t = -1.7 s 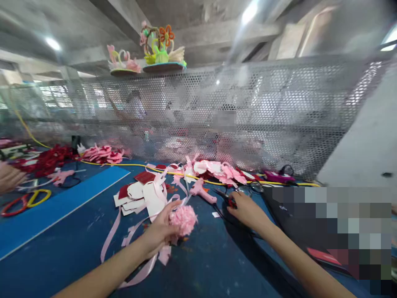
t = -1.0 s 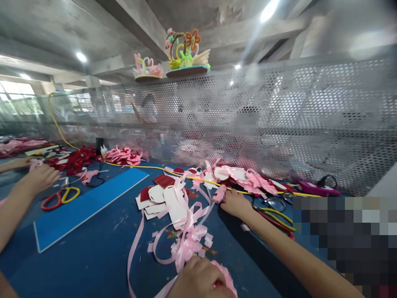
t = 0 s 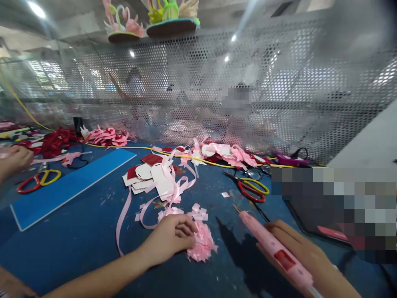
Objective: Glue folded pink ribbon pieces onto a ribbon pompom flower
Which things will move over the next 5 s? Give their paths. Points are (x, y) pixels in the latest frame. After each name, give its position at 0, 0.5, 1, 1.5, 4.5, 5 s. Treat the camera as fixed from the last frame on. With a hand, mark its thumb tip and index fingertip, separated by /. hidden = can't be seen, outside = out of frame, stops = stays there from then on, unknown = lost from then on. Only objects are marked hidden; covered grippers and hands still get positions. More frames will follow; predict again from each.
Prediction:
pink hot glue gun: (278, 252) (241, 282) (225, 278) (224, 282) hidden hidden
left hand: (195, 244)/(197, 235) (192, 240)/(197, 226) (191, 239)/(196, 222) (190, 239)/(196, 223) (191, 285)/(198, 258) (214, 268)/(210, 248)
right hand: (273, 242)/(258, 234) (255, 286)/(243, 282) (235, 281)/(238, 288) (235, 268)/(238, 287) unknown

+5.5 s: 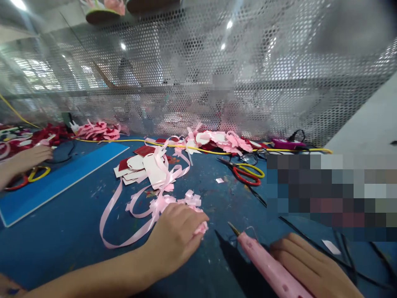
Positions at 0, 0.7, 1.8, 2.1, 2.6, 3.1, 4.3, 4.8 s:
pink ribbon pompom flower: (198, 223) (192, 222) (191, 223) (192, 221) (192, 224) (192, 225) (175, 201) (191, 236)
pink hot glue gun: (274, 272) (234, 275) (236, 279) (304, 265) (300, 254) (297, 243) (283, 235) (283, 235)
left hand: (200, 228)/(208, 223) (188, 225)/(194, 210) (188, 224)/(194, 212) (190, 236)/(199, 237) (195, 254)/(205, 231) (191, 252)/(204, 223) (166, 199)/(179, 189) (184, 241)/(201, 219)
right hand: (282, 272)/(265, 273) (241, 260)/(245, 276) (239, 255)/(247, 276) (298, 243)/(296, 261) unknown

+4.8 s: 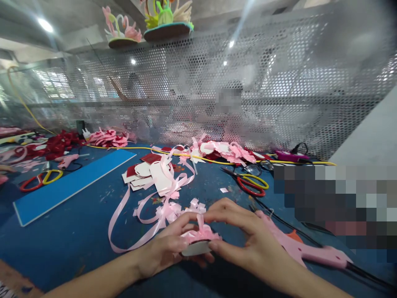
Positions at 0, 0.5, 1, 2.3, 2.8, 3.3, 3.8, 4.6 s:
pink ribbon pompom flower: (199, 241) (200, 250) (199, 247) (202, 248) (201, 251) (201, 253) (202, 251) (199, 249)
left hand: (194, 245)/(209, 226) (195, 244)/(213, 235) (191, 224)/(214, 243) (198, 239)/(211, 236) (198, 240)/(211, 240) (198, 243)/(213, 243) (200, 246)/(214, 241) (200, 265)/(209, 235)
right hand: (210, 240)/(200, 222) (212, 240)/(205, 243) (225, 264)/(209, 258) (209, 229)/(214, 237) (209, 232)/(218, 241) (210, 240)/(219, 245) (208, 240)/(209, 239) (207, 251)/(210, 254)

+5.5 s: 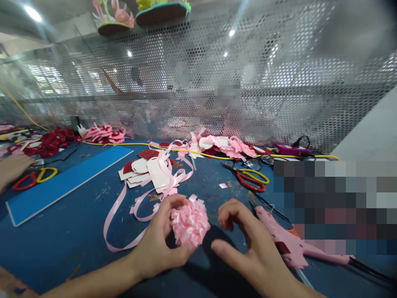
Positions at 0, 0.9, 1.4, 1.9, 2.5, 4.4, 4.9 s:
pink ribbon pompom flower: (190, 223) (194, 219) (189, 213) (195, 223) (194, 221) hidden (202, 242)
pile of small pink ribbon pieces: (174, 204) (174, 204) (174, 204) (174, 204) (174, 204) (174, 204) (187, 205)
left hand: (192, 245)/(186, 200) (195, 243)/(189, 199) (197, 230)/(192, 207) (200, 242)/(198, 216) (197, 231)/(197, 214) unknown
right hand: (208, 236)/(219, 231) (203, 230)/(216, 252) (210, 213)/(217, 236) (204, 219)/(212, 217) (205, 221)/(213, 219) (227, 185)/(214, 180) (204, 202)/(204, 207)

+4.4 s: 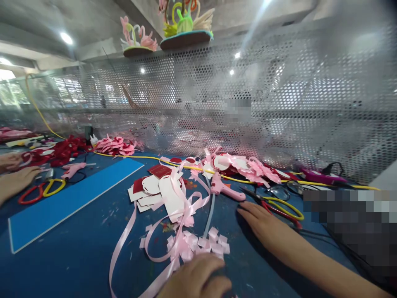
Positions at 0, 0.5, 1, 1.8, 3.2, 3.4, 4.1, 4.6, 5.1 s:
pile of small pink ribbon pieces: (198, 246) (214, 256) (208, 255) (210, 256) (197, 248) (197, 248) (185, 260) (216, 260) (206, 270)
long pink satin ribbon: (151, 232) (151, 232) (151, 232) (151, 232) (137, 201) stops
right hand: (253, 220)/(235, 211) (229, 244)/(229, 251) (213, 232)/(205, 230) (218, 230)/(205, 224) (256, 242)/(248, 248) (253, 242)/(241, 240) (195, 263)/(187, 218) (221, 234)/(212, 223) (220, 230)/(212, 230)

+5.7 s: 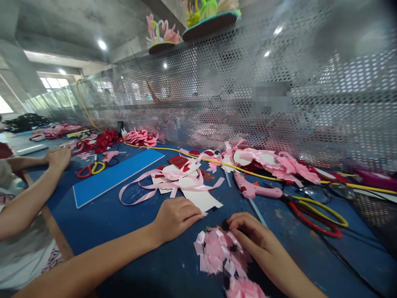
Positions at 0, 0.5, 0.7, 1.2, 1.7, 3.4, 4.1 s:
pink ribbon pompom flower: (246, 291) (246, 291) (246, 291) (246, 291) (246, 291) outside outside
pile of small pink ribbon pieces: (220, 252) (220, 252) (220, 252) (220, 252) (220, 252) (242, 260) (239, 268)
long pink satin ribbon: (160, 184) (163, 183) (160, 182) (162, 185) (162, 185) (167, 189) (167, 189)
left hand: (202, 215)/(202, 216) (144, 198)/(149, 191) (136, 201)/(139, 197) (138, 197)/(142, 198) (146, 204)/(139, 206) (252, 297)/(258, 252) (244, 278)/(231, 265)
right hand: (232, 226)/(233, 236) (229, 225)/(229, 232) (227, 227)/(227, 233) (229, 226)/(229, 231) (229, 231)/(224, 222) outside/(255, 296) outside/(326, 268)

